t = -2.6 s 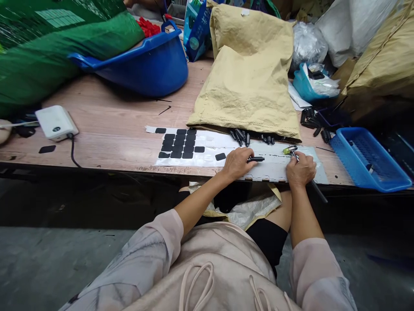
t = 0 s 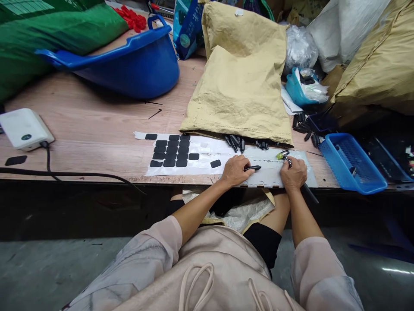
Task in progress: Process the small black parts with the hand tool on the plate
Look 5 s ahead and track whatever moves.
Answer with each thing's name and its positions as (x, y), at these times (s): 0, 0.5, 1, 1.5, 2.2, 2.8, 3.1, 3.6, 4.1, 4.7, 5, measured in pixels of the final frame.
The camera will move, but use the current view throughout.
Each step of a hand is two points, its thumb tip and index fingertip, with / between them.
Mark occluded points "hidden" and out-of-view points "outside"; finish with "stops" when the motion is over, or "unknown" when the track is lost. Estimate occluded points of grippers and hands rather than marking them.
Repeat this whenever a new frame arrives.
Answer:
small hammer with yellow-green wrapped head: (290, 163) (290, 165) (291, 168) (291, 165) (288, 164) (287, 164) (287, 164) (288, 164) (271, 172) (271, 174) (285, 167)
small black plastic part: (254, 168) (254, 173) (255, 178) (255, 175) hidden hidden hidden hidden hidden hidden hidden
small black plastic part: hidden hidden hidden hidden (226, 142) (229, 143) (232, 146) (249, 171) stops
left hand: (252, 170)/(249, 169) (252, 175)/(249, 172) (253, 179)/(250, 175) (253, 176)/(250, 173) (235, 203)/(234, 201) (230, 142)/(237, 141) (232, 141)/(237, 141) (251, 174)/(250, 167) stops
right hand: (286, 162)/(287, 158) (286, 163)/(287, 160) (287, 164)/(287, 162) (286, 163)/(287, 160) (285, 162)/(285, 159) (285, 162)/(285, 159) (285, 162)/(285, 160) (285, 162)/(285, 159) (269, 170)/(266, 166) (268, 172)/(265, 168) (282, 165)/(280, 160)

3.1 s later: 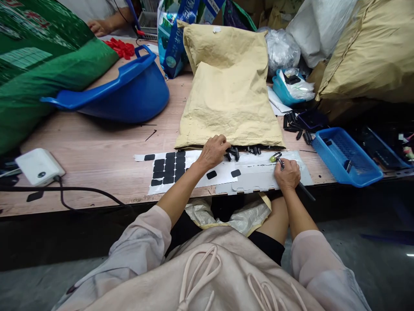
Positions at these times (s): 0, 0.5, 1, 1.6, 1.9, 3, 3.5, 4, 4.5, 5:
small hammer with yellow-green wrapped head: (282, 164) (283, 164) (265, 176) (264, 178) (278, 169) (283, 165) stops
small black plastic part: (227, 153) (247, 175) (248, 175) (248, 174) (249, 173) (241, 210) hidden hidden hidden hidden
small black plastic part: hidden (228, 154) (228, 154) (228, 154) (228, 154) (228, 154) (228, 154) (229, 152) (234, 165) (243, 172)
left hand: (225, 150)/(230, 150) (247, 179)/(246, 173) (246, 178)/(246, 174) (247, 177)/(246, 175) (247, 178)/(246, 175) (239, 212)/(241, 211) (241, 214)/(243, 211) (223, 156)/(230, 159) (235, 171)/(234, 171) (243, 175)/(242, 172)
right hand: (279, 163)/(279, 160) (280, 163)/(280, 160) (262, 175)/(260, 171) (262, 177)/(259, 172) (275, 168)/(274, 163) (279, 164)/(280, 161) (279, 164)/(280, 161) (279, 164)/(280, 161) (279, 164)/(279, 161) (278, 165)/(275, 160)

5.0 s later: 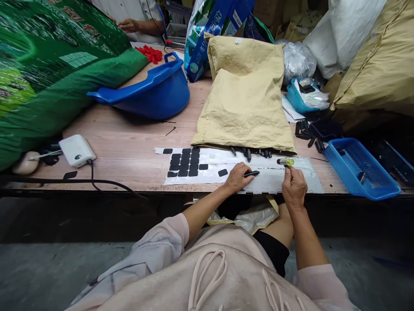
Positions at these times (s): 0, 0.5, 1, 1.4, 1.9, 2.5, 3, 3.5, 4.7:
small hammer with yellow-green wrapped head: (290, 170) (265, 177) (268, 176) (283, 169) (286, 169) (286, 169) (285, 170) (285, 170) (268, 178)
small black plastic part: (234, 151) (234, 151) (234, 151) (234, 151) (234, 151) (234, 151) (231, 150) (233, 162) (250, 172)
left hand: (251, 176)/(250, 174) (251, 175)/(252, 173) (251, 175)/(253, 173) (251, 175)/(252, 172) (251, 173)/(252, 172) (239, 212)/(240, 211) (235, 149)/(229, 150) (232, 167)/(230, 165) (250, 175)/(251, 172)
right hand: (287, 169)/(284, 165) (264, 176)/(261, 170) (266, 175)/(264, 170) (283, 168)/(281, 163) (283, 168)/(283, 165) (282, 168)/(283, 165) (282, 168)/(282, 165) (282, 168)/(282, 165) (265, 176)/(262, 170)

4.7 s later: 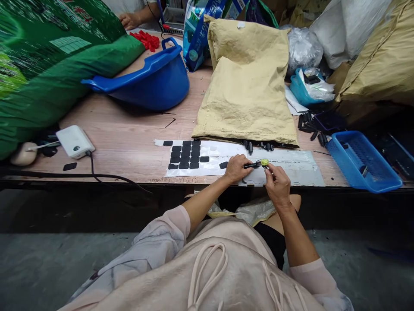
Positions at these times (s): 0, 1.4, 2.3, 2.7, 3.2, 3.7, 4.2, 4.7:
small hammer with yellow-green wrapped head: (270, 171) (286, 164) (286, 164) (286, 163) (287, 163) (277, 173) (267, 176) (284, 174)
left hand: (251, 168)/(252, 165) (251, 168)/(251, 166) (249, 161)/(247, 169) (249, 168)/(249, 178) (254, 169)/(255, 169) (255, 171)/(256, 170) (256, 172)/(255, 173) (256, 169)/(254, 173)
right hand: (267, 169)/(264, 163) (283, 163)/(283, 158) (283, 163)/(282, 159) (283, 163)/(282, 159) (286, 163)/(284, 158) (274, 171)/(271, 165) (271, 173)/(267, 167) (280, 172)/(277, 167)

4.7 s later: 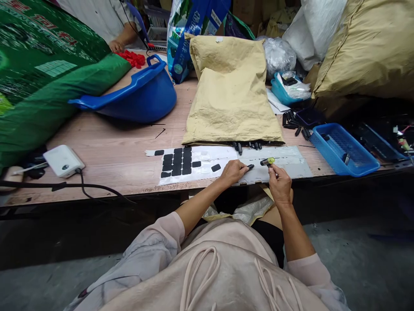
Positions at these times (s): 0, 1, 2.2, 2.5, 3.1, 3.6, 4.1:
small hammer with yellow-green wrapped head: (274, 169) (277, 163) (277, 160) stops
small black plastic part: (240, 149) (240, 149) (240, 149) (245, 144) (245, 170) (245, 167) (244, 166)
left hand: (248, 168)/(246, 173) (248, 169)/(245, 175) (241, 168)/(246, 166) (240, 150)/(243, 153) (246, 173)/(246, 167) (245, 170)/(245, 167) (245, 167)/(245, 166)
right hand: (270, 168)/(267, 164) (276, 163)/(274, 157) stops

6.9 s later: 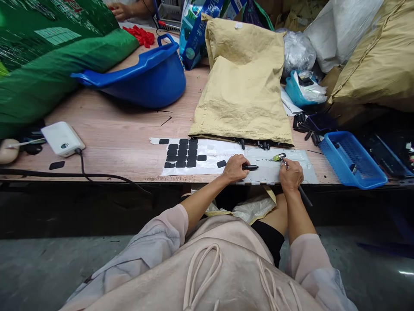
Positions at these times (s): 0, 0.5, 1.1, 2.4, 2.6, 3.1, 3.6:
small hammer with yellow-green wrapped head: (286, 164) (286, 160) (285, 160) (285, 160) (285, 159) (277, 163) (267, 169)
small black plastic part: (243, 144) (243, 144) (243, 144) (251, 165) stops
left hand: (247, 171)/(249, 167) (249, 169)/(249, 166) (233, 204)/(233, 198) (248, 169)/(248, 165) stops

